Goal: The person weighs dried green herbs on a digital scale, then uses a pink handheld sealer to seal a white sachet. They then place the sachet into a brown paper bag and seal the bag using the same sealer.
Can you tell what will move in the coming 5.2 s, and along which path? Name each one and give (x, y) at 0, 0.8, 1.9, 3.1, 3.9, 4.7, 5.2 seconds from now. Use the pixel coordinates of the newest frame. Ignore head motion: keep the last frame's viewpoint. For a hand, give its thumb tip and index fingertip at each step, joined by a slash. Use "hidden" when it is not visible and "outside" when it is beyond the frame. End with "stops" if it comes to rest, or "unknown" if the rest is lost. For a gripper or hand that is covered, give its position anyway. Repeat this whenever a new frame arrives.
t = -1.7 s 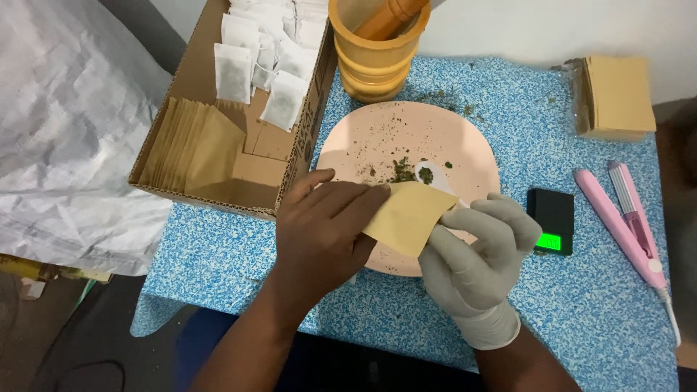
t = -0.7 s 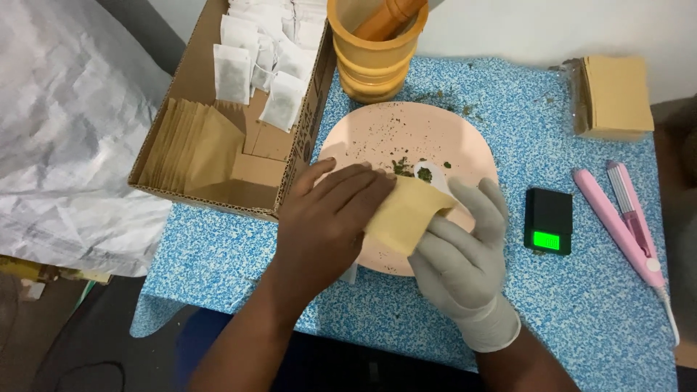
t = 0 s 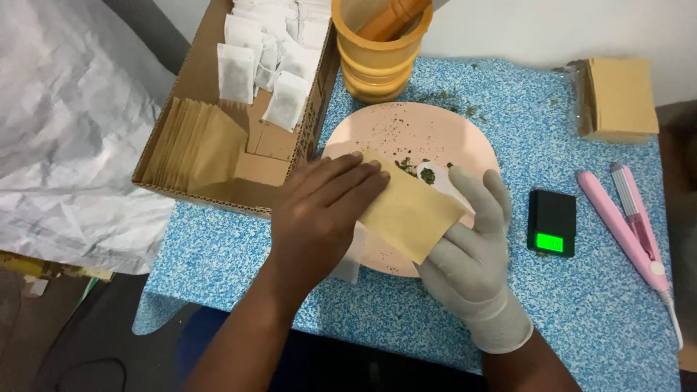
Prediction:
brown paper bag: (401, 208) (399, 213) (384, 208) (368, 276) (344, 293) (281, 240) (284, 241)
white herb sachet: (347, 260) (347, 260) (347, 260) (347, 260) (347, 260) (347, 260) (274, 285)
left hand: (366, 184)/(384, 177) (343, 187)/(367, 175) (315, 198)/(332, 206) (352, 282)/(392, 231) (354, 323)/(369, 250) (287, 266)/(298, 203) (296, 271)/(303, 206)
right hand: (420, 224)/(422, 242) (410, 228)/(408, 232) (414, 251)/(400, 219) (404, 278)/(387, 292) (396, 283)/(372, 317) (352, 233)/(341, 211) (332, 242)/(358, 245)

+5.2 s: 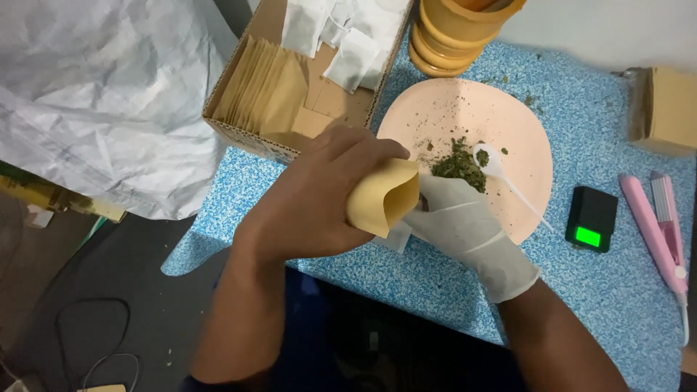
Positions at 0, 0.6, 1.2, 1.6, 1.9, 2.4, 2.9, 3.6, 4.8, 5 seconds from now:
brown paper bag: (377, 197) (451, 209) (444, 195) (452, 200) (452, 200) (450, 201) (453, 204) (454, 206) (455, 217) (457, 227)
white herb sachet: (396, 233) (553, 220) (522, 202) (519, 198) (514, 198) (508, 199) (491, 208) (485, 210) (479, 222) hidden
left hand: (383, 227)/(404, 165) (442, 226)/(469, 174) (440, 204)/(452, 157) (443, 206)/(461, 161) (439, 219)/(460, 158) (446, 218)/(457, 158) (446, 210)/(463, 160) (444, 209)/(466, 162) (445, 242)/(481, 169) (456, 262)/(487, 185)
right hand: (392, 208)/(420, 215) (583, 230)/(594, 207) (549, 205)/(557, 190) (540, 198)/(544, 185) (534, 199)/(541, 188) (528, 203)/(535, 192) (504, 208)/(503, 196) (494, 209)/(503, 199) (494, 228)/(496, 217) (487, 239)/(485, 236)

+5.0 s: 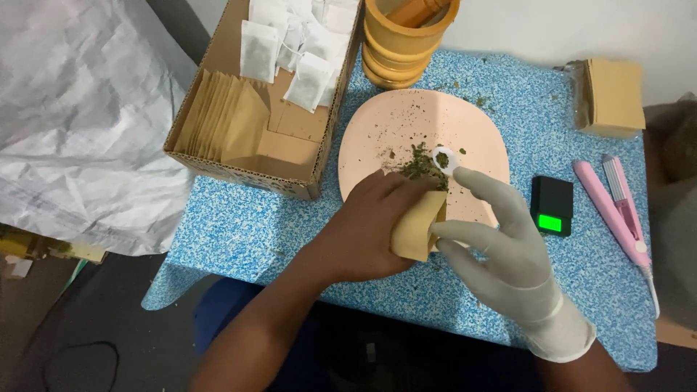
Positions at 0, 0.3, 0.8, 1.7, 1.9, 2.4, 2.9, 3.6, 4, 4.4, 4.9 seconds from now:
brown paper bag: (415, 225) (415, 237) (413, 262) (409, 274) (407, 263) (408, 254) (404, 221) (410, 195) (446, 198) (497, 200) (521, 221)
pink handheld sealer: (616, 212) (616, 212) (616, 212) (616, 212) (616, 212) (616, 212) (616, 212) (646, 188) (677, 196) outside (682, 216)
left hand: (420, 260)/(438, 184) (419, 269)/(445, 192) (411, 283)/(455, 236) (404, 286)/(448, 256) (416, 274)/(460, 238) (403, 275)/(443, 223) (408, 261)/(427, 167) (394, 187)/(394, 136) (442, 193)/(439, 171) (491, 189)/(488, 181) (518, 210)/(512, 193)
right hand: (443, 234)/(438, 231) (439, 238)/(435, 233) (415, 261)/(439, 263) (434, 265)/(436, 281) (410, 268)/(442, 265) (423, 265)/(433, 262) (581, 207)/(593, 181) (589, 178)/(610, 170) (595, 207)/(618, 193) (646, 207)/(654, 168) (547, 246)/(565, 200)

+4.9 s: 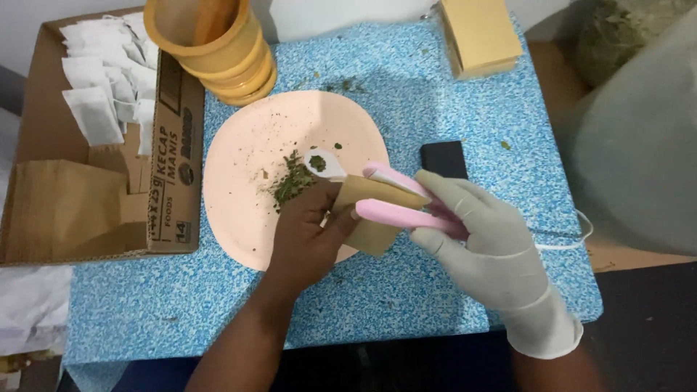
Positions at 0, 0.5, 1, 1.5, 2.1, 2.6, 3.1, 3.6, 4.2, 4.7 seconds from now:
brown paper bag: (376, 216) (371, 230) (372, 234) (372, 235) (371, 231) (372, 226) stops
pink handheld sealer: (415, 207) (392, 207) (389, 209) (381, 210) (372, 212) stops
left hand: (360, 208)/(366, 185) (361, 221)/(370, 199) (361, 223)/(369, 195) (359, 221)/(368, 197) (360, 223)/(368, 196) (366, 229)/(370, 196) stops
right hand: (414, 233)/(420, 176) (409, 234)/(411, 190) stops

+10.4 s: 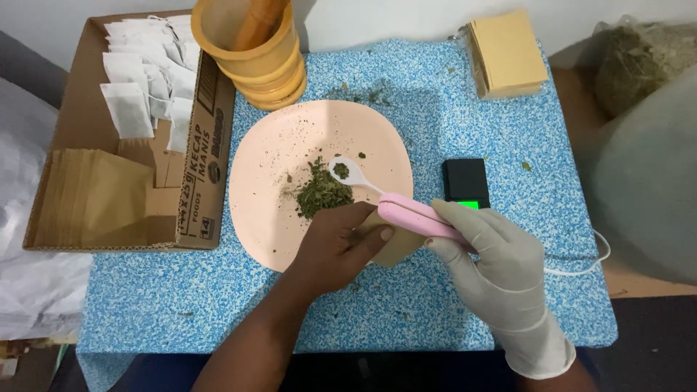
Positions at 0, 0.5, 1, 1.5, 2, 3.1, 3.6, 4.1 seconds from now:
brown paper bag: (394, 241) (394, 242) (394, 242) (394, 242) (398, 228) (385, 216) (366, 229) (316, 231)
pink handheld sealer: (430, 222) (430, 222) (430, 223) (431, 220) (543, 146) (542, 175) stops
left hand: (387, 230)/(395, 221) (386, 232)/(395, 217) (386, 233)/(393, 219) (386, 230)/(391, 228) (385, 223)/(375, 233) (373, 201)/(378, 203) (352, 193)/(358, 191) (289, 204)/(290, 195)
right hand: (431, 238)/(439, 205) (430, 238)/(438, 205) (430, 238)/(439, 205) (430, 239)/(439, 203) (534, 161)/(553, 163) (401, 224)/(410, 198) (376, 229)/(381, 209) (349, 241)/(355, 210)

